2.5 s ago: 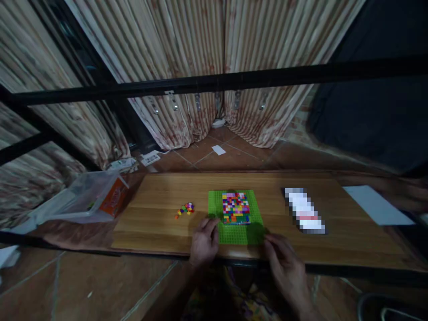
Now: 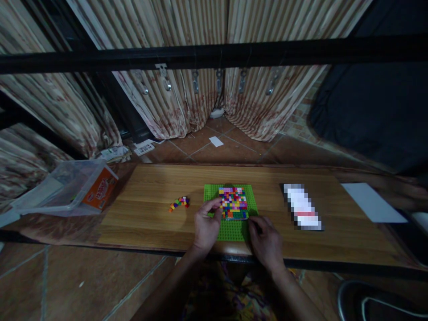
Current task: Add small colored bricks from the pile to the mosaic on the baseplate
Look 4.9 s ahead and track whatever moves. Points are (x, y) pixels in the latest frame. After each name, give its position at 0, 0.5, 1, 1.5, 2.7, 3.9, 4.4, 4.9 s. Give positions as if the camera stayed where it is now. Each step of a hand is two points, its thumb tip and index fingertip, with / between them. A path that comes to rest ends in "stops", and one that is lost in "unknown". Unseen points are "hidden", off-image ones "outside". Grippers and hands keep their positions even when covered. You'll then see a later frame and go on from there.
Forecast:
small red-orange brick: (170, 210) (170, 210) (170, 210) (170, 210) (163, 215) (221, 219) (227, 221) (233, 232)
left hand: (221, 208)/(222, 200) (219, 210)/(219, 199) (223, 205)/(221, 199) (223, 206)/(221, 201) (165, 218)/(166, 211) (220, 222)/(225, 220) (228, 229)/(227, 221) (234, 234)/(231, 223)
right hand: (252, 223)/(248, 220) (251, 223)/(248, 220) (251, 223)/(248, 220) (251, 223)/(248, 221) (249, 224)/(248, 221) (252, 222)/(246, 220) (242, 231)/(232, 221) (236, 237)/(231, 232)

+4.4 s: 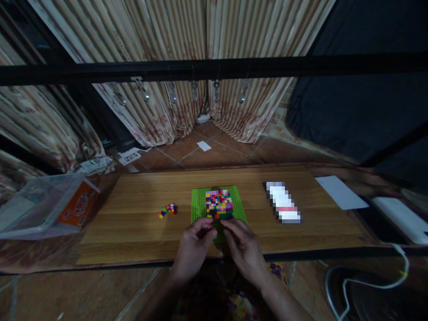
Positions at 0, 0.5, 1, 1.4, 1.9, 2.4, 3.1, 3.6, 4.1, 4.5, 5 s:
small red-orange brick: (214, 224) (219, 234) (217, 240) (218, 242) (215, 214) (208, 209) (209, 210) (209, 209) (209, 208) (209, 209) hidden
left hand: (215, 232)/(214, 224) (220, 236)/(218, 226) (222, 246)/(219, 230) (224, 246)/(221, 230) (204, 216)/(204, 214) (208, 210)/(209, 209) (209, 209)/(208, 208) (210, 209)/(208, 207) (209, 209)/(208, 207) (210, 208)/(208, 206) (200, 209)/(202, 207)
right hand: (228, 232)/(219, 224) (222, 239)/(217, 235) (223, 246)/(212, 241) (223, 245)/(220, 245) (220, 216)/(216, 215) (214, 212)/(209, 209) (215, 210)/(214, 210) stops

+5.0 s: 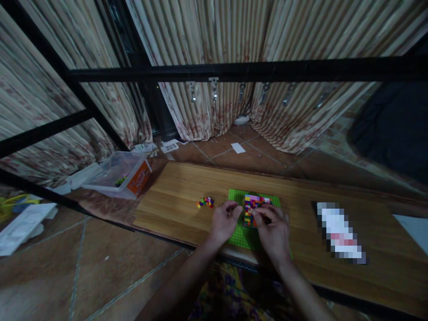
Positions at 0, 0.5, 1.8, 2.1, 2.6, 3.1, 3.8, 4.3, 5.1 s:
small lime green brick: (202, 202) hidden hidden hidden (246, 231) (253, 229) (256, 215) stops
left hand: (239, 208)/(240, 207) (199, 208)/(202, 203) (202, 201)/(204, 200) (202, 200)/(204, 199) (249, 234)/(247, 231) (257, 232)/(253, 229) (243, 214)/(241, 210) (249, 212)/(248, 206) (250, 212)/(246, 205)
right hand: (256, 211)/(255, 212) (258, 225)/(258, 223) (254, 230)/(251, 229) (256, 232)/(252, 231) (252, 236)/(248, 231) (259, 232)/(254, 228) (260, 216)/(257, 214) (258, 215)/(255, 211) (260, 213)/(262, 206)

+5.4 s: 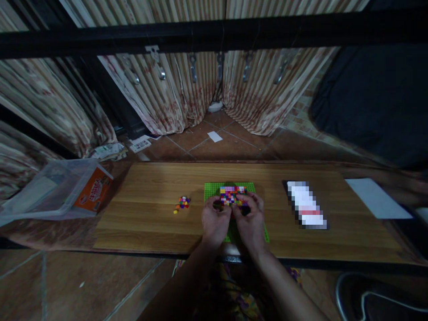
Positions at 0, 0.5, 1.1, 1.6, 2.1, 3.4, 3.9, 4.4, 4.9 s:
small yellow brick: (175, 211) (175, 211) (174, 215) (224, 233) (234, 229) (234, 204) (235, 203) (234, 205) (239, 204)
left hand: (226, 207)/(220, 199) (195, 215)/(191, 206) (176, 217)/(180, 214) (225, 237)/(226, 234) (230, 235)/(235, 232) (216, 225)/(218, 210) (214, 225)/(217, 211) (218, 229)/(220, 209) (219, 228)/(219, 208)
right hand: (236, 205)/(236, 197) (254, 212)/(254, 205) (250, 224)/(249, 217) (228, 238)/(221, 234) (237, 232)/(233, 228) (237, 210)/(236, 203) (237, 205)/(246, 193) (236, 204)/(246, 193) (241, 205)/(245, 194)

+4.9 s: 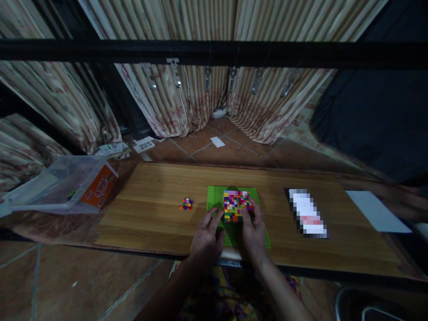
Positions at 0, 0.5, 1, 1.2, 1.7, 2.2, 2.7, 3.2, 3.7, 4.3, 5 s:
small orange brick: (181, 207) (180, 208) (179, 210) (192, 221) (230, 234) (245, 213) (238, 207) (244, 209) (241, 208) (242, 208) hidden
left hand: (221, 231)/(222, 210) (186, 217)/(186, 209) (179, 212)/(183, 210) (193, 222)/(194, 221) (235, 236)/(229, 240) (229, 221)/(226, 219) (218, 215)/(220, 212) (220, 218)/(224, 216) (220, 219)/(224, 217) (220, 220)/(226, 212) (188, 213)/(188, 208)
right hand: (244, 208)/(248, 198) (242, 211)/(248, 199) (247, 213)/(252, 203) (239, 229)/(235, 220) (234, 244)/(227, 237) (247, 219)/(244, 213) (242, 213)/(238, 208) (245, 212)/(245, 205) (244, 210)/(245, 203) (242, 210)/(244, 203) (261, 215)/(262, 210)

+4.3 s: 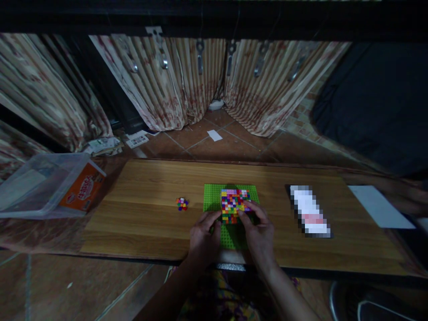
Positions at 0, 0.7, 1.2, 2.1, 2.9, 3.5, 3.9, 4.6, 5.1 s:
small pinkish-red brick: hidden hidden (182, 207) (236, 238) (243, 214) (241, 212) (245, 207) (244, 207) (242, 201)
left hand: (218, 222)/(224, 213) (183, 215)/(183, 210) (182, 210)/(186, 207) (239, 236)/(234, 250) (222, 218)/(219, 208) (226, 224)/(223, 210) (225, 224)/(223, 210) (224, 224)/(223, 211) (225, 223)/(221, 208)
right hand: (242, 211)/(244, 203) (262, 217)/(262, 210) (263, 225)/(261, 218) (240, 248)/(231, 241) (246, 215)/(244, 212) (243, 214)/(242, 209) (247, 211)/(246, 204) (244, 209)/(244, 203) (245, 208)/(243, 203)

